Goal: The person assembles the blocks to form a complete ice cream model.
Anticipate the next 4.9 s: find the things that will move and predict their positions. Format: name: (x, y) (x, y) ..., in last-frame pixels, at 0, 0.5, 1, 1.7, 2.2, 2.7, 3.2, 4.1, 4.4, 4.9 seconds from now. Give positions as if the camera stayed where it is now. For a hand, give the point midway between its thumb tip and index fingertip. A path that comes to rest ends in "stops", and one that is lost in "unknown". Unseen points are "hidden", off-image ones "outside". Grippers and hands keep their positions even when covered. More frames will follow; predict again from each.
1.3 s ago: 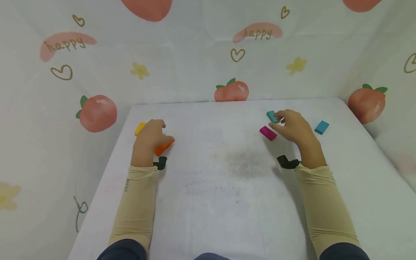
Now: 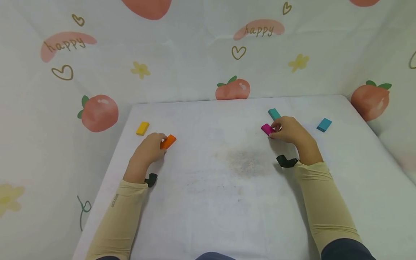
long orange block: (167, 144) (170, 145) (187, 147) (214, 154) (229, 162) stops
magenta block: (268, 130) (268, 130) (268, 130) (264, 130) (260, 132) (250, 135) (243, 140) (231, 144) stops
left hand: (163, 145) (168, 147) (185, 155) (214, 165) (231, 172) (233, 142) (238, 139) (224, 145) (223, 148) (222, 149)
right hand: (270, 133) (270, 134) (270, 133) (267, 133) (263, 134) (253, 137) (245, 142) (234, 146) (234, 148) (233, 150)

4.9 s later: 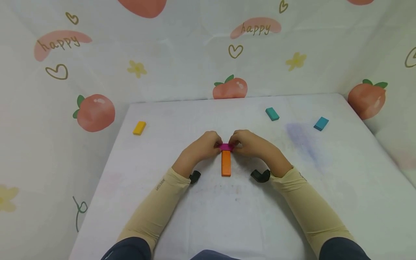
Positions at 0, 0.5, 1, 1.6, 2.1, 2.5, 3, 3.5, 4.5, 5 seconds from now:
teal block: (272, 114) (272, 114) (272, 114) (272, 114) (272, 114) (271, 113) (253, 118) (232, 129) (227, 137) (226, 139)
right hand: (230, 149) (229, 149) (230, 147) (263, 114) (277, 115) (273, 116) (256, 121) (236, 132) (230, 138) (229, 139)

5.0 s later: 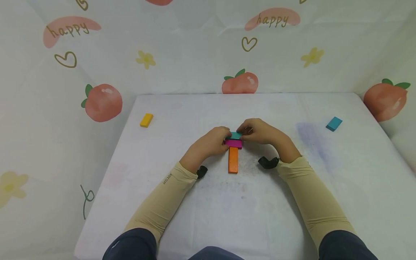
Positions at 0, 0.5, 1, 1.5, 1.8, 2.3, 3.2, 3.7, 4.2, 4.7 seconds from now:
blue block: (334, 123) (334, 123) (334, 123) (334, 123) hidden hidden (334, 123) (334, 122) (324, 119) (305, 117)
right hand: (238, 136) (239, 137) (240, 136) (276, 113) (312, 114) (333, 121) (337, 127) (336, 126) (326, 123) (306, 120)

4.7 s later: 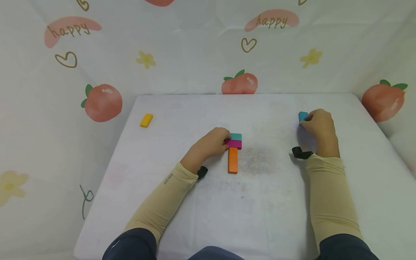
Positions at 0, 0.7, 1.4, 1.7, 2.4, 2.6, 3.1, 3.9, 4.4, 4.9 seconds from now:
blue block: (304, 118) (252, 123) (237, 128) (235, 128) stops
right hand: (305, 121) (254, 126) (241, 132) (241, 132) (239, 132) (239, 132) (239, 134) (239, 135) (237, 136) (237, 140)

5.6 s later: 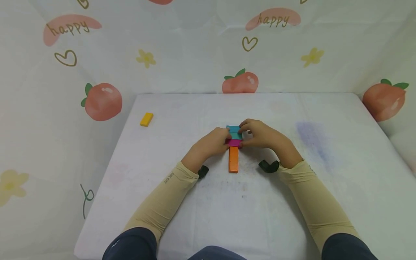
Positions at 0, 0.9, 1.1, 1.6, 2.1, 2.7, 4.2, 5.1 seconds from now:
yellow block: (147, 119) (147, 119) (147, 119) (147, 119) (147, 119) (147, 119) (148, 118) (162, 118)
left hand: (229, 145) (218, 131) (202, 120) (140, 111) (135, 120) (137, 123) (142, 122) (154, 122)

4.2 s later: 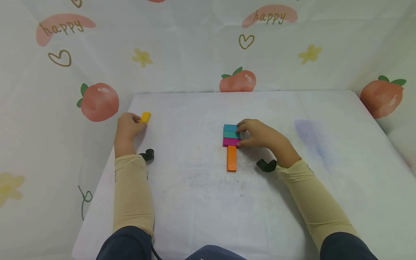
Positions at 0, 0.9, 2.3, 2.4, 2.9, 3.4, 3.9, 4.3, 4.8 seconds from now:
yellow block: (145, 118) (158, 118) (175, 119) (178, 119) (202, 115) (225, 113) (234, 119) stops
left hand: (139, 122) (152, 122) (167, 123) (170, 122) (193, 117) (216, 115) (227, 119) stops

